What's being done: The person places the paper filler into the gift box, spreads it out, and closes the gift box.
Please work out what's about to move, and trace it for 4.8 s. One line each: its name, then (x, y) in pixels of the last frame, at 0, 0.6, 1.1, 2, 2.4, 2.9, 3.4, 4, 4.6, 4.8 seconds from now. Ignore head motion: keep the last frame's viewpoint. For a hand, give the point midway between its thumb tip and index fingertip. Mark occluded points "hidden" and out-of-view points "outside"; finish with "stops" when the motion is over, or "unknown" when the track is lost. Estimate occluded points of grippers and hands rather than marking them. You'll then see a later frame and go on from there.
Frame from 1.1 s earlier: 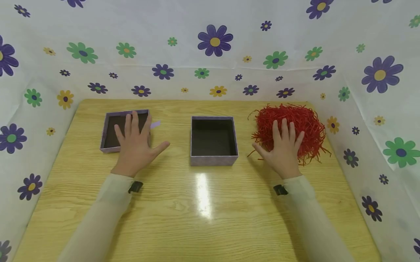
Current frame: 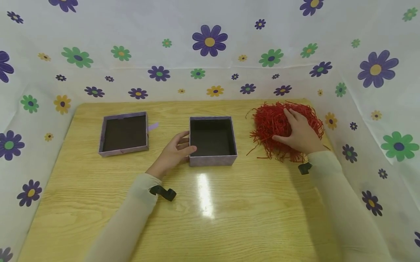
bunch of red shredded paper: (279, 125) (275, 127) (281, 119) (285, 114) (283, 118) (276, 118) (264, 117) (240, 113) (211, 129) (210, 131)
right hand: (277, 123) (278, 124) (289, 112) (297, 106) (293, 105) (287, 111) (276, 111) (253, 107) (220, 124) (215, 127)

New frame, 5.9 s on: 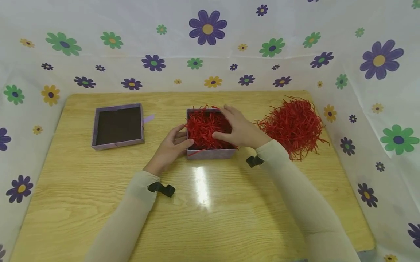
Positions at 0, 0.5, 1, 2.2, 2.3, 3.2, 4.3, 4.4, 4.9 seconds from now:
right hand: (216, 120) (195, 133) (193, 138) (198, 142) (197, 142) (209, 129) (195, 141) (195, 142) (196, 135)

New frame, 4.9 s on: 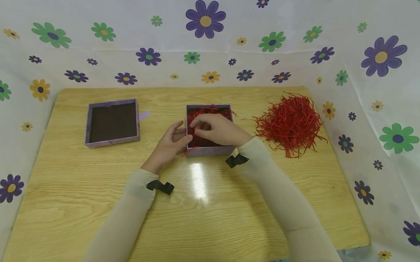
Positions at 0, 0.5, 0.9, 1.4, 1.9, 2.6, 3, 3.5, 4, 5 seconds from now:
bunch of red shredded paper: (291, 124) (291, 124) (291, 124) (291, 124) (291, 124) (288, 122) (287, 123) (282, 125) (277, 127) (269, 120)
right hand: (194, 132) (193, 141) (203, 119) (199, 132) (246, 108) (290, 113) (292, 118) (286, 123) (284, 126) (276, 117)

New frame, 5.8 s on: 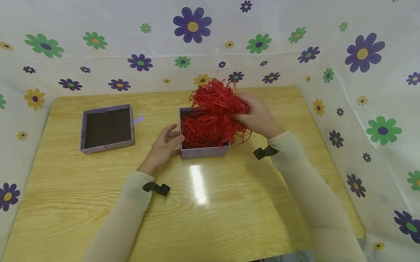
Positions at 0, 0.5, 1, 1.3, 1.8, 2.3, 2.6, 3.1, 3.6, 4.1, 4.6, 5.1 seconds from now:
bunch of red shredded paper: (218, 108) (197, 122) (194, 126) (193, 124) (194, 126) (199, 126) stops
right hand: (229, 109) (206, 123) (198, 133) (200, 130) (186, 127) (187, 140) (188, 141) (192, 133) (189, 139) (189, 141) (188, 141) (207, 122)

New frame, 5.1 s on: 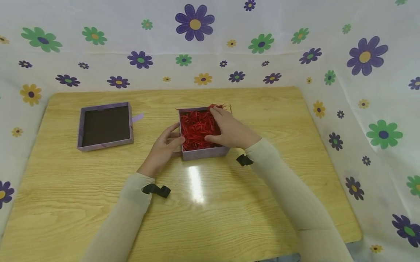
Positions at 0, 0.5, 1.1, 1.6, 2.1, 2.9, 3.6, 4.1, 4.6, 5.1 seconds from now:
right hand: (207, 122) (201, 128) (194, 129) (211, 132) (193, 139) (216, 127) (205, 137) (204, 139) (199, 123) (197, 129)

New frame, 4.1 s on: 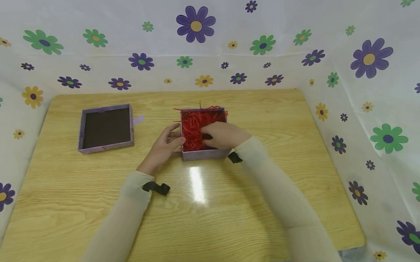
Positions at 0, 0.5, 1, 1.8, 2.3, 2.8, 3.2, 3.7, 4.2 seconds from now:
right hand: (205, 141) (200, 125) (198, 131) (208, 115) (211, 121) (200, 130) (194, 133) (191, 119) (193, 135)

